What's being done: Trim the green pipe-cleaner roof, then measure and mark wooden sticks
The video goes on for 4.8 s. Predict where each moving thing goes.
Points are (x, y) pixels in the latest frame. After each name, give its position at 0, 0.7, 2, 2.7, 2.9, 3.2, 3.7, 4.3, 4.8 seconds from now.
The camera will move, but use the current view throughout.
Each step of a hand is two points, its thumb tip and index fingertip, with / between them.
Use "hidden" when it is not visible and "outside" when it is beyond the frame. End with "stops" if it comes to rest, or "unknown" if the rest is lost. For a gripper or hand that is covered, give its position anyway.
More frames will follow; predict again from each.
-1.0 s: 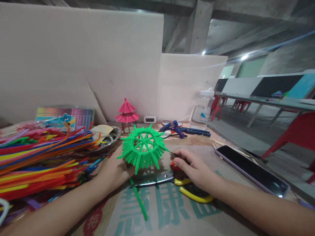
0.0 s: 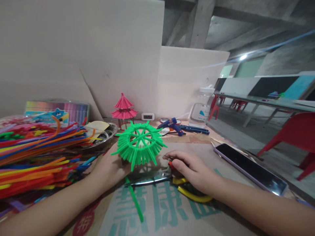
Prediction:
left hand: (136, 160)/(139, 153) (139, 157)/(135, 142) (138, 157)/(141, 149) (137, 156)/(140, 149) stops
right hand: (171, 161)/(163, 161) (168, 163)/(161, 161) (169, 159)/(164, 160) (171, 155)/(167, 159) (172, 155)/(169, 161) (170, 158)/(167, 163) (170, 155)/(167, 160) stops

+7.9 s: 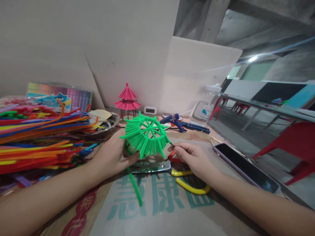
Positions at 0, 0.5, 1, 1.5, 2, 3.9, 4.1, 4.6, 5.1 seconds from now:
left hand: (137, 154)/(139, 138) (138, 153)/(138, 139) (139, 151)/(139, 134) (138, 153)/(138, 139) (138, 154)/(139, 140) (139, 149)/(137, 138) stops

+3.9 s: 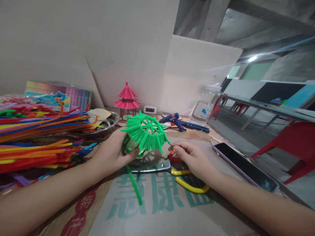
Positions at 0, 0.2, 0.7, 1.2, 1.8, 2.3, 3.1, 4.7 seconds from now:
left hand: (138, 148)/(136, 137) (138, 148)/(137, 135) (138, 147)/(134, 136) (139, 147)/(134, 136) (138, 146)/(135, 133) (138, 146)/(134, 133) (142, 147)/(141, 143) unknown
right hand: (173, 147)/(169, 153) (172, 148)/(167, 151) (173, 147)/(168, 152) (173, 147)/(168, 152) (173, 146)/(168, 151) (173, 146)/(167, 151) (168, 156)/(163, 155) (163, 168)/(159, 163)

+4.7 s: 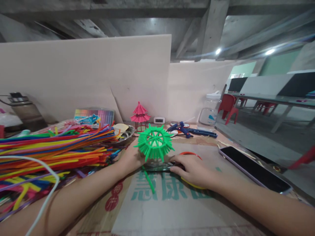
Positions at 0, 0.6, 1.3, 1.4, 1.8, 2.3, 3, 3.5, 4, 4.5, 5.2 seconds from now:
right hand: (171, 167)/(168, 164) (171, 167)/(168, 165) (171, 168)/(169, 165) (171, 168)/(169, 165) (172, 165)/(169, 163) (175, 157)/(171, 158) (179, 150)/(175, 155) (177, 151)/(172, 155) (175, 153)/(172, 160) (174, 155)/(174, 164) (173, 155)/(171, 163)

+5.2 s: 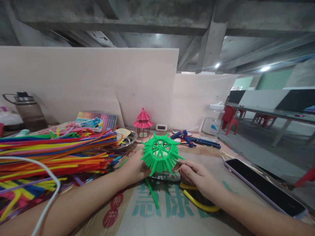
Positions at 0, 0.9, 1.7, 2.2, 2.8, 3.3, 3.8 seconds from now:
green pipe-cleaner pavilion: (160, 154) (161, 153) (159, 150) (156, 148) (153, 145) (155, 146) (155, 147)
left hand: (156, 168)/(164, 156) (158, 166)/(163, 157) (155, 160)/(155, 158) unknown
right hand: (179, 165)/(176, 174) (180, 165)/(173, 167) (179, 165)/(174, 168) (178, 170)/(172, 169) (177, 171)/(172, 170) stops

